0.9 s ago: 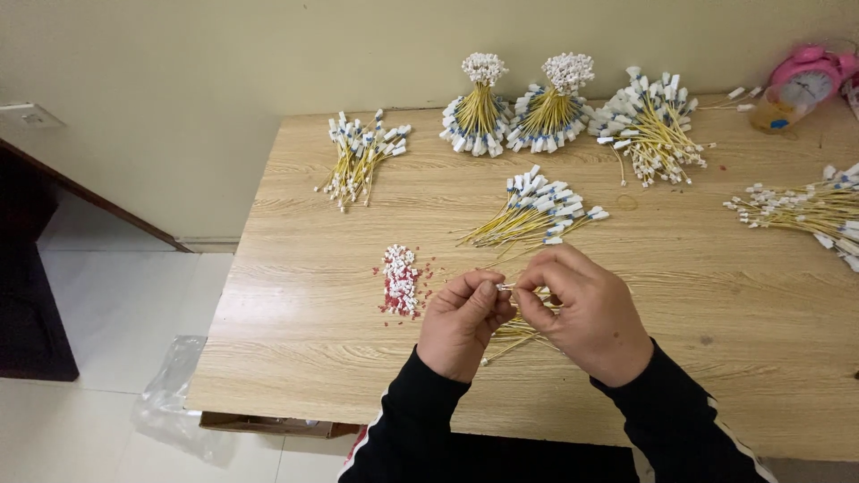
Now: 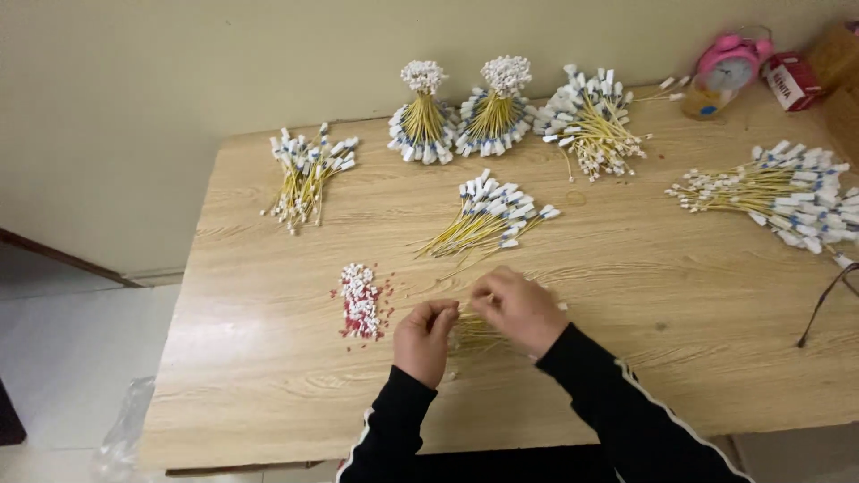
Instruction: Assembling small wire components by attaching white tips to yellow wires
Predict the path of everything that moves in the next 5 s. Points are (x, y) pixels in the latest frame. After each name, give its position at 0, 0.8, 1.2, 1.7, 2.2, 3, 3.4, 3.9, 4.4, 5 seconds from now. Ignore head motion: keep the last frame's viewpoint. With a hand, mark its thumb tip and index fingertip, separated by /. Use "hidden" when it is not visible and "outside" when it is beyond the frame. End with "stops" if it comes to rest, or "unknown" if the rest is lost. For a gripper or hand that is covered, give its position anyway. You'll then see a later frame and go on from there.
yellow wire with white and blue connector: hidden (479, 252) (474, 290) (455, 300) (463, 314) (449, 309) (447, 293) (466, 277) (465, 282) (478, 289)
left hand: (453, 311)/(456, 305) (444, 281)/(439, 267) (467, 292)/(473, 288) (436, 305)/(437, 304) (458, 333)/(456, 333) (445, 316)/(445, 316) (442, 315)/(443, 311) (376, 276)/(367, 271) (387, 285)/(383, 275) (406, 275)/(400, 265)
right hand: (476, 307)/(476, 300) (509, 246)/(511, 235) (491, 291)/(482, 284) (466, 304)/(457, 289) (470, 305)/(467, 309) (456, 307)/(453, 313) (452, 286)/(449, 289) (469, 280)/(467, 277) (465, 283)/(462, 283) (464, 291)/(464, 288)

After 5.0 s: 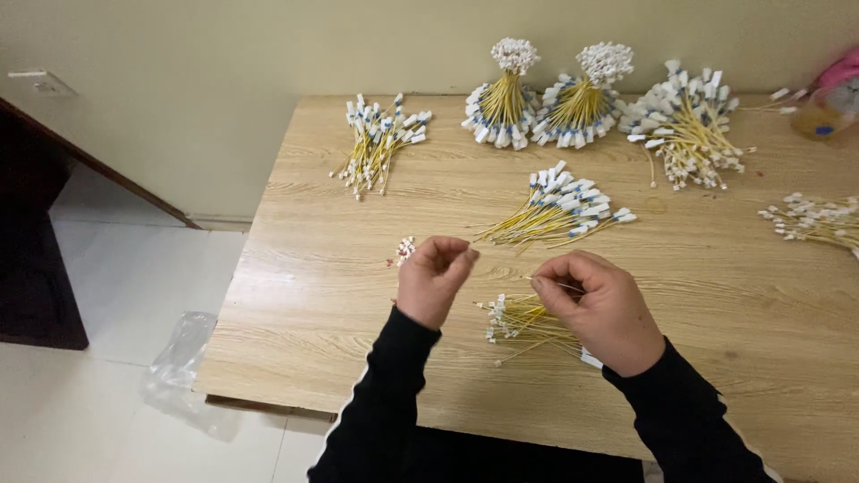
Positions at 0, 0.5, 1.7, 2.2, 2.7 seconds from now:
small white plastic tip: (474, 247) (518, 292) (518, 280) (522, 283) (527, 286)
left hand: (472, 256)/(467, 245) (509, 292)/(517, 282) (506, 275)/(518, 272) (508, 279)/(517, 274) (512, 282)/(521, 276)
right hand: (538, 281)/(538, 278) (535, 298)/(539, 301) (540, 290)/(528, 286) (544, 290)/(548, 292) (550, 288)/(553, 295)

